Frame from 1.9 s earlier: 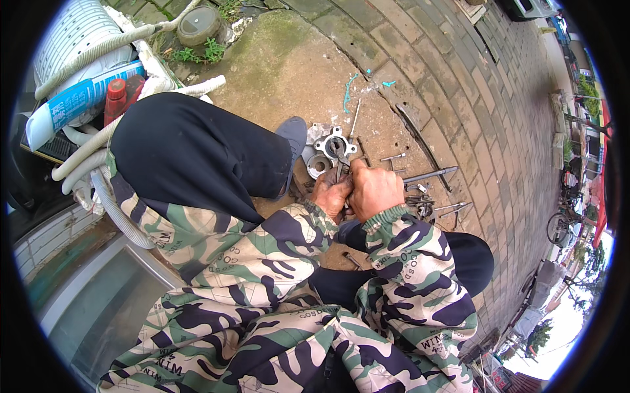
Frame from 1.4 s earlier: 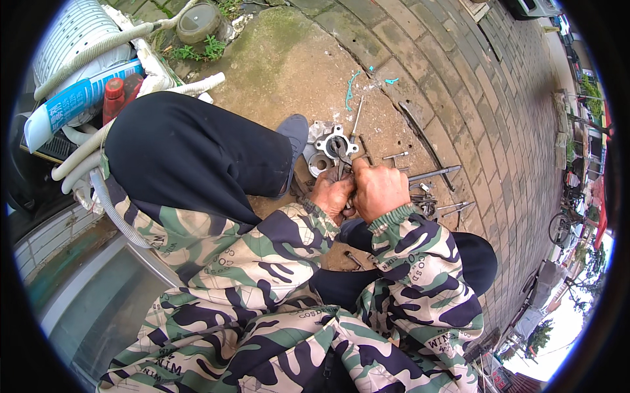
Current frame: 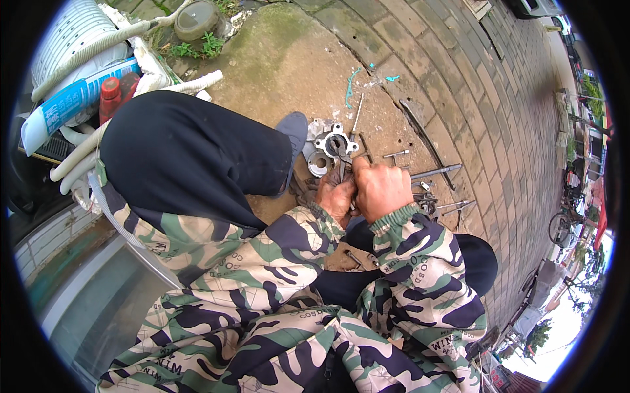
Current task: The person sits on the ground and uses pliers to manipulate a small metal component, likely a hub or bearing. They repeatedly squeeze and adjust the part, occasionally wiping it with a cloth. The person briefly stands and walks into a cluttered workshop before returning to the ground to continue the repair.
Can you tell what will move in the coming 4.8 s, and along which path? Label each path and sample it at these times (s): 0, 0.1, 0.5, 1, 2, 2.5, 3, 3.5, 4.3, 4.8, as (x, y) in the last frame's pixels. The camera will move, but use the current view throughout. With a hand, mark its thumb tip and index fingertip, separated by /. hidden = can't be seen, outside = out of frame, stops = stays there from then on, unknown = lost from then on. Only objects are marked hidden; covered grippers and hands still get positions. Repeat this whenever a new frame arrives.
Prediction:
silver flanged metal housing: (337, 143) (337, 143) (337, 143) (337, 143) (337, 143) (337, 143) (337, 143) (331, 139) (357, 145) (358, 150)
metal pliers: (343, 159) (343, 161) (344, 163) (341, 165) (348, 162) (344, 163) (349, 162) (361, 156) (376, 168) (366, 166)
left hand: (360, 172)/(362, 176) (360, 176)/(362, 179) (359, 180)/(364, 182) (357, 183)/(359, 187) (359, 173)/(363, 179) (343, 176)/(347, 184) (347, 173)/(353, 182) (314, 148)/(308, 124) (354, 160)/(354, 124) (353, 165)/(353, 127)
right hand: (362, 180)/(364, 175) (362, 184)/(364, 178) (362, 189)/(362, 178) (360, 189)/(357, 170) (358, 180)/(357, 172) (357, 178)/(359, 178) (350, 194)/(367, 169) (358, 177)/(363, 168) (389, 191)/(394, 186) (370, 191)/(387, 178)

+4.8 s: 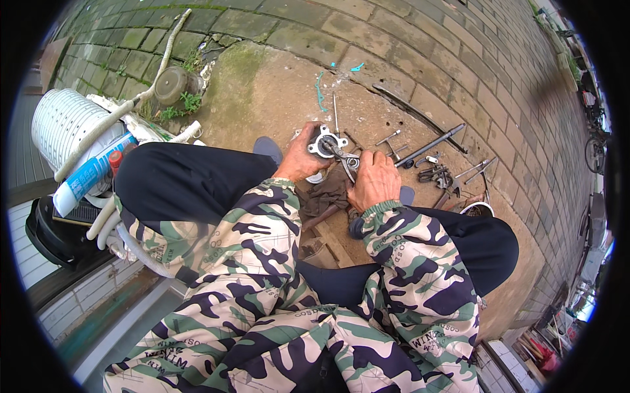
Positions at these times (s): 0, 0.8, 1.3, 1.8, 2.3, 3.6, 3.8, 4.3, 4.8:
silver flanged metal housing: (327, 145) (327, 146) (328, 145) (329, 145) (327, 145) (307, 144) (319, 136) (315, 140) (308, 138)
metal pliers: (344, 158) (344, 158) (344, 158) (344, 156) (344, 157) (323, 153) (334, 147) (329, 150) (319, 150)
left hand: (334, 161)/(323, 127) (334, 161)/(324, 128) (334, 161)/(323, 128) (335, 161)/(326, 128) (335, 162)/(327, 127) (317, 158)/(289, 140) (327, 146)/(309, 126) (321, 150)/(306, 130) (314, 147)/(296, 129)
right hand: (357, 180)/(368, 163) (367, 173)/(369, 168) (368, 169)/(369, 165) (360, 183)/(369, 164) (349, 176)/(361, 161) (339, 153)/(334, 145) (347, 151)/(342, 143) (338, 152)/(337, 143) (330, 156)/(329, 146)

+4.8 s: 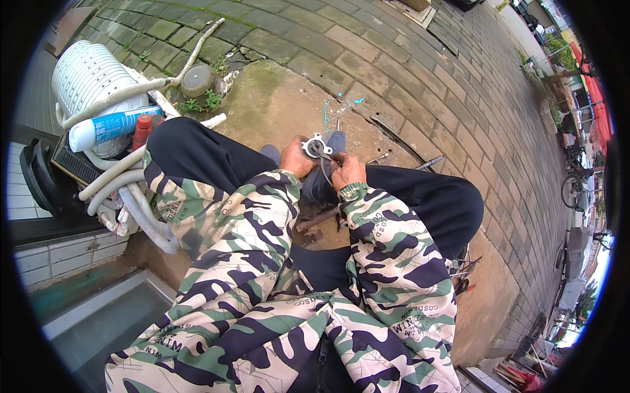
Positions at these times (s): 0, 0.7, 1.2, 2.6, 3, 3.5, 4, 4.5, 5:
left hand: (318, 157)/(304, 140) (315, 171)/(322, 177) (312, 172)/(318, 183) (317, 174)/(328, 175) (321, 171)/(329, 176) (330, 166)/(332, 174) (330, 167)/(333, 176) (329, 169)/(332, 179) (329, 169)/(332, 181)
right hand: (333, 163)/(332, 155) (328, 170)/(324, 167) (328, 172)/(326, 178) (330, 171)/(329, 177) (332, 168)/(331, 172) (334, 171)/(328, 172) (336, 172)/(330, 172) (333, 176)/(328, 174) (332, 178)/(326, 174)

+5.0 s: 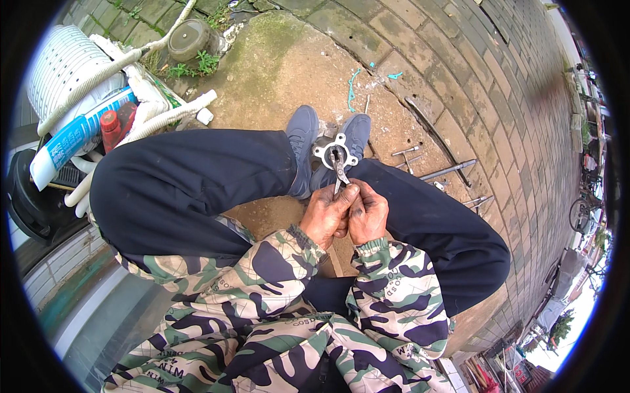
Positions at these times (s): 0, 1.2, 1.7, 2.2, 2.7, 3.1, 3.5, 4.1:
left hand: (353, 185)/(355, 198) (354, 187)/(352, 204) (357, 186)/(357, 201) (355, 188)/(357, 204) (367, 197)/(362, 199) (353, 185)/(351, 205) (352, 186)/(357, 199) (342, 184)/(345, 192)

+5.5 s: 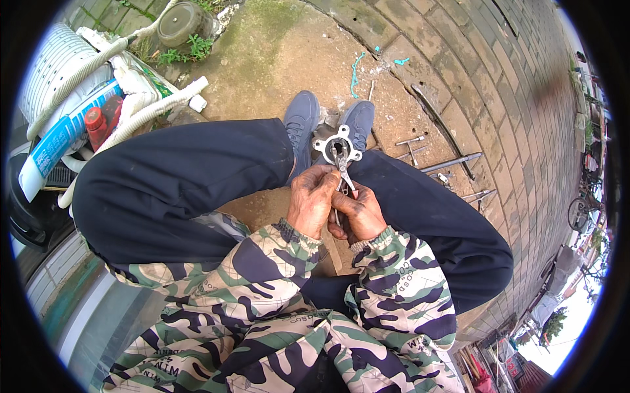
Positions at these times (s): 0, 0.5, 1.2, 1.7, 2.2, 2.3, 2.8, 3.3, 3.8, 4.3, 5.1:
left hand: (336, 172)/(340, 176) (337, 171)/(340, 175) (336, 171)/(342, 177) (339, 186)/(345, 201) (351, 185)/(348, 196) (354, 184)/(352, 199) (355, 180)/(349, 202) (358, 178)/(347, 204) (364, 179)/(357, 203) (364, 180)/(357, 202) (367, 194)/(357, 211)
right hand: (329, 193)/(327, 191) (331, 190)/(329, 188) (344, 185)/(331, 186) (350, 178)/(350, 177) (354, 175)/(351, 179) (353, 174)/(349, 183) (349, 171)/(348, 188) (349, 171)/(347, 188) (352, 170)/(349, 186) (351, 170)/(346, 186) (351, 177)/(345, 191)

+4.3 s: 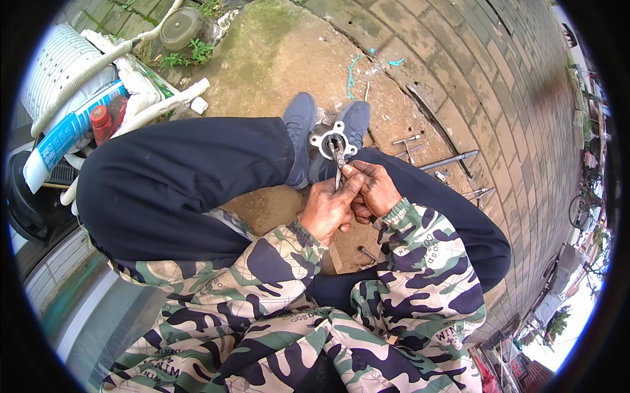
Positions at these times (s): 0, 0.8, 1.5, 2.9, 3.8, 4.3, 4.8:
left hand: (359, 174)/(353, 196) (362, 186)/(354, 204) (337, 167)/(350, 171) (339, 154)/(349, 161) (335, 154)/(346, 159) (338, 156)/(348, 164) (340, 157)/(349, 166)
right hand: (346, 165)/(343, 181) (346, 171)/(341, 185) (347, 200)/(353, 185) (350, 189)/(359, 157) (340, 189)/(356, 159) (345, 189)/(359, 158) (349, 190)/(360, 159)

